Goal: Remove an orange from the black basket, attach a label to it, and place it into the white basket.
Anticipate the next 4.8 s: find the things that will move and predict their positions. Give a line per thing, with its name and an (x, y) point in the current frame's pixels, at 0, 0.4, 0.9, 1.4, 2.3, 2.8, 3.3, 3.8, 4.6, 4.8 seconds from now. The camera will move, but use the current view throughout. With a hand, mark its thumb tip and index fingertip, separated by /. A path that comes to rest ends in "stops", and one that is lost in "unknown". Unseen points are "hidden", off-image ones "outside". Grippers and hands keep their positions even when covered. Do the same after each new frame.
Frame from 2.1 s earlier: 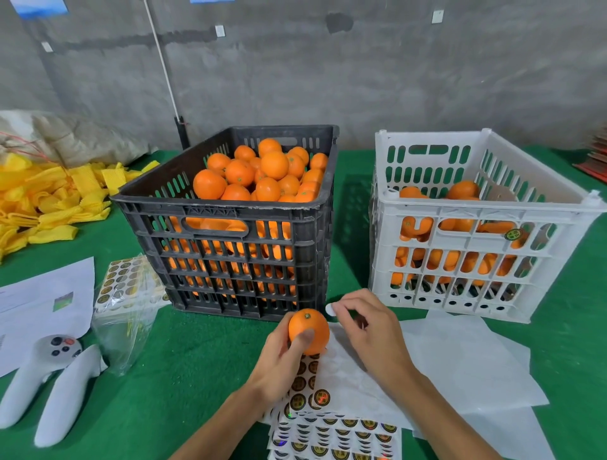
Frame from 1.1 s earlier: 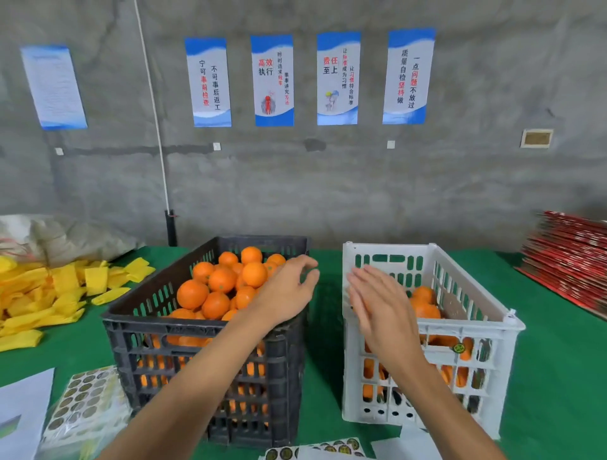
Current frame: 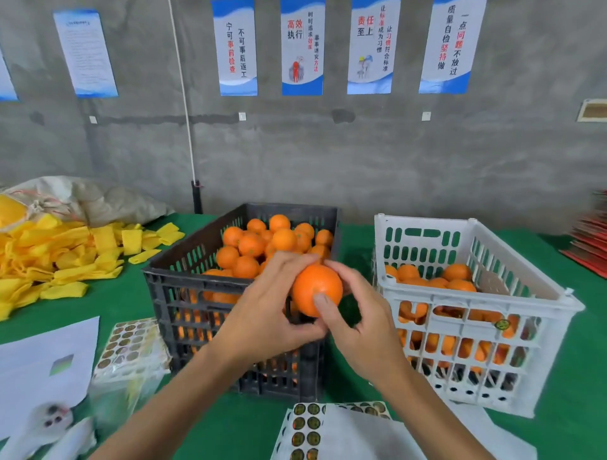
orange: (317, 289) (304, 410) (305, 416) (305, 418) (308, 418) (331, 356) (438, 272) (432, 274) stops
orange: (284, 240) (284, 240) (284, 240) (284, 240) (284, 240) (284, 240) (284, 240) (287, 239) (294, 250) (299, 329)
white backing sheet: (370, 439) outside (357, 456) (359, 452) outside stops
round gold sticker: hidden hidden hidden outside (325, 415) hidden hidden hidden hidden hidden
left hand: (326, 318)/(317, 255) (319, 430)/(306, 385) (307, 414)/(309, 401) (305, 412)/(308, 406) (310, 417)/(312, 402) (341, 360)/(337, 336) (338, 248)/(339, 258) (292, 255)/(287, 219) (309, 270)/(295, 232) (312, 352)/(304, 320)
right hand: (320, 296)/(325, 260) (329, 435)/(334, 432) outside outside (328, 428)/(330, 391) (328, 384)/(353, 340) (377, 272)/(374, 253) (309, 257)/(315, 298) (326, 267)/(302, 281) (329, 347)/(314, 354)

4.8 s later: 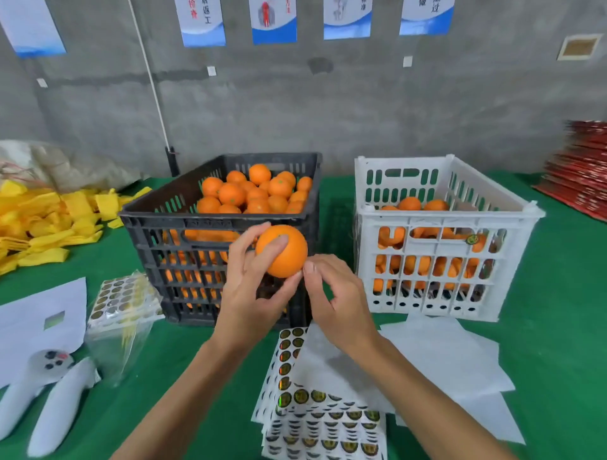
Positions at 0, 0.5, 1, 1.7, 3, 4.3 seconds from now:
orange: (282, 250) (301, 327) (295, 332) (305, 335) (313, 338) (442, 204)
white backing sheet: (340, 370) (379, 367) (426, 352) stops
sheet of round gold stickers: hidden (314, 372) (315, 382) (315, 389) stops
left hand: (296, 271)/(284, 239) (310, 346)/(298, 308) (305, 345)/(292, 309) (310, 343)/(297, 311) (319, 346)/(315, 316) (265, 225)/(258, 208)
right hand: (311, 263)/(298, 274) (377, 368)/(367, 340) (327, 400)/(318, 338) (330, 373)/(321, 369) (328, 340)/(326, 306) (294, 215)/(285, 205)

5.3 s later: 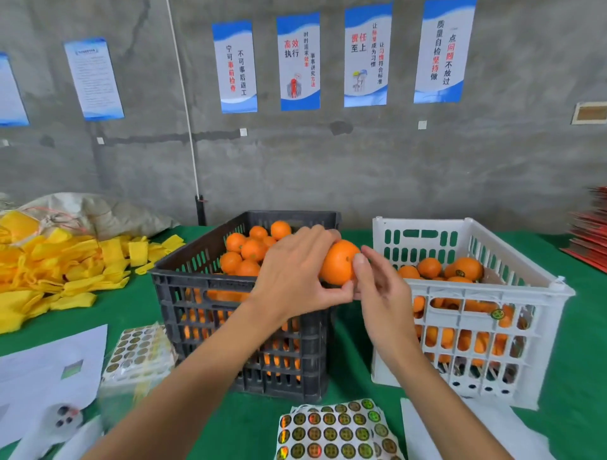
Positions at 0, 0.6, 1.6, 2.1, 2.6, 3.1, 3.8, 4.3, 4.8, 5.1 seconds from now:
orange: (339, 263) (311, 394) (326, 409) (317, 404) (314, 403) (314, 404) (320, 406) (314, 401) (355, 342) (407, 237)
sheet of round gold stickers: (327, 439) outside outside (321, 459) (322, 458) (322, 458) (331, 448) stops
round gold sticker: hidden hidden hidden hidden hidden hidden (331, 407) (322, 395) (391, 286) (431, 223)
left hand: (352, 277)/(337, 241) (326, 397)/(316, 384) (335, 417)/(324, 390) (327, 409)/(315, 392) (323, 404)/(313, 393) (325, 407)/(314, 393) (331, 416)/(321, 391) (325, 403)/(320, 384) (358, 344)/(372, 330) (405, 238)/(417, 230)
right hand: (361, 261)/(358, 245) outside/(335, 431) (349, 448)/(339, 438) outside/(348, 456) (348, 456)/(342, 436) (348, 444)/(345, 431) (340, 411)/(327, 397) (322, 434)/(326, 379) (356, 367)/(369, 328) (410, 254)/(415, 223)

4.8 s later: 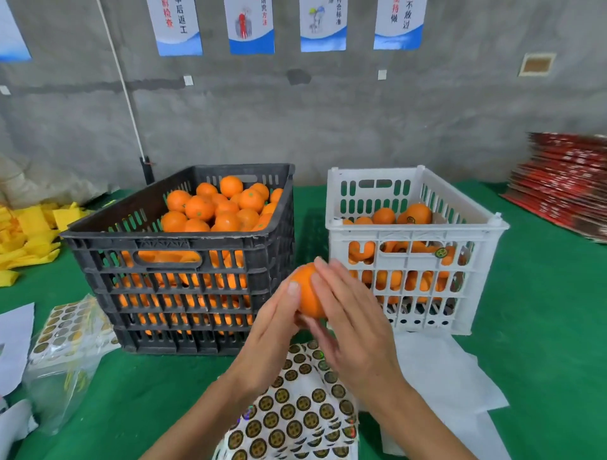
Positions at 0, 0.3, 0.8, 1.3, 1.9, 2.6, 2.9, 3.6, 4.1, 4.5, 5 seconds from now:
orange: (311, 290) (362, 182) (430, 218) stops
orange: hidden hidden hidden hidden (278, 184) (279, 345) (280, 347) (274, 347) (274, 352) (273, 355) (271, 356)
round gold sticker: (342, 229) (383, 159) hidden hidden hidden hidden hidden hidden hidden hidden hidden
left hand: (307, 289)/(323, 274) (356, 177)/(369, 170) (242, 230)/(243, 232) (255, 240)/(254, 240) (290, 208)/(273, 157) (298, 360)/(280, 320) (296, 361)/(281, 324) (282, 346)/(283, 333) (278, 346)/(283, 341) (275, 347)/(283, 344) (273, 346)/(280, 344)
right hand: (306, 312)/(318, 271) (362, 194)/(366, 159) (260, 207)/(248, 223) (268, 207)/(248, 222) (305, 187)/(290, 175) (300, 387)/(295, 355) (302, 380)/(296, 368) (294, 395)/(291, 369) (292, 378)/(288, 373) (295, 377)/(288, 370) (284, 392)/(290, 363)

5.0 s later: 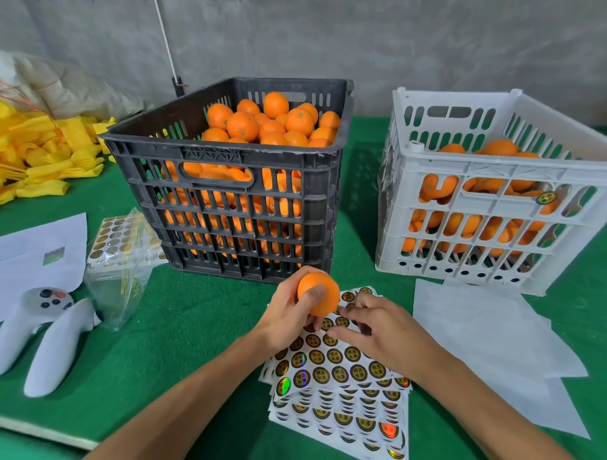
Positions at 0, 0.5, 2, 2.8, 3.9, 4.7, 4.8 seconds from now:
orange: (319, 293) (313, 291) (311, 286) (310, 289) (471, 152) stops
orange: hidden hidden hidden hidden hidden (304, 81) (338, 91)
sheet of round gold stickers: (328, 346) (326, 351) (327, 360) (338, 304) stops
left hand: (323, 284)/(328, 283) (315, 280)/(324, 281) (307, 265)/(317, 289) (330, 282)/(327, 280) (295, 147)/(280, 148) (320, 100)/(314, 46) (346, 119)/(347, 51)
right hand: (333, 331)/(335, 302) (335, 326)/(336, 314) (325, 335)/(322, 324) (319, 308)/(335, 262) (330, 123)/(319, 122) (324, 94)/(326, 72) (344, 79)/(355, 46)

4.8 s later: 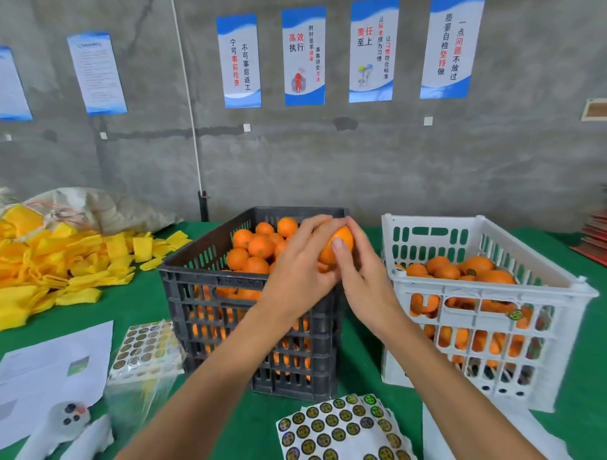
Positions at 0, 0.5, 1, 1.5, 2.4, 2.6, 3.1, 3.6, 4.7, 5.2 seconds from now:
orange: (335, 244) (344, 405) (323, 388) (315, 392) (316, 395) (317, 397) (318, 396) (322, 402) (457, 253) (457, 253)
sheet of round gold stickers: (332, 436) (332, 436) (342, 440) (339, 456) outside outside outside stops
round gold sticker: hidden hidden hidden hidden hidden hidden (335, 420) (334, 393) (464, 246) hidden
left hand: (342, 260)/(339, 220) (359, 429)/(346, 374) (335, 399)/(320, 375) (321, 398)/(322, 384) (314, 394)/(324, 413) (315, 394)/(324, 415) (319, 394)/(326, 413) (324, 399)/(331, 408) (257, 299)/(244, 299) (262, 302)/(260, 302)
right hand: (338, 241)/(344, 215) (346, 438)/(350, 378) (336, 458)/(330, 425) outside/(332, 427) (331, 446)/(332, 412) (331, 438)/(330, 416) (346, 413)/(336, 416) (329, 414)/(338, 367) (326, 256)/(308, 268) (333, 255)/(309, 271)

